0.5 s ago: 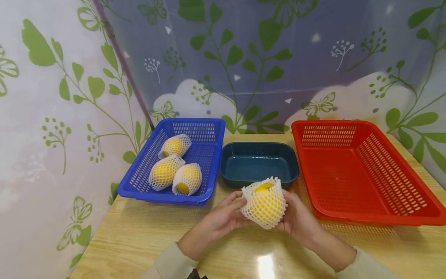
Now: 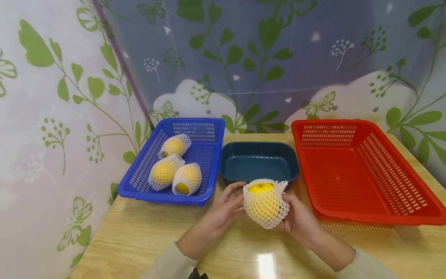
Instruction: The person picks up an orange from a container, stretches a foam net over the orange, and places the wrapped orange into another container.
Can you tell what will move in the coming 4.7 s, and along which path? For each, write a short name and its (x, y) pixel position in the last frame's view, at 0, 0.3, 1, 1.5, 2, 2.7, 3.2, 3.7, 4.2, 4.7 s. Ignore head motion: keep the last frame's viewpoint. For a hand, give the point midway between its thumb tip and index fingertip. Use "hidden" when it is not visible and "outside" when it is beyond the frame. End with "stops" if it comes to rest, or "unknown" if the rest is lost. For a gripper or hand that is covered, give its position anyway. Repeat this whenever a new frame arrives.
orange in white foam net: (265, 204) (263, 203) (256, 205) (254, 206) (258, 204) (262, 210) (263, 210) (258, 206) (255, 209) (244, 198)
left hand: (245, 187) (244, 185) (247, 190) (246, 191) (245, 192) (253, 196) (253, 196) (249, 195) (248, 195) (238, 184)
right hand: (272, 190) (271, 188) (265, 196) (266, 197) (266, 196) (270, 197) (270, 198) (265, 197) (262, 199) (252, 188)

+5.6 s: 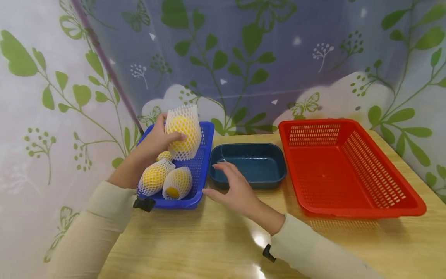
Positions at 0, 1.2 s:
orange in white foam net: (183, 133) (193, 152)
left hand: (182, 127) (200, 152)

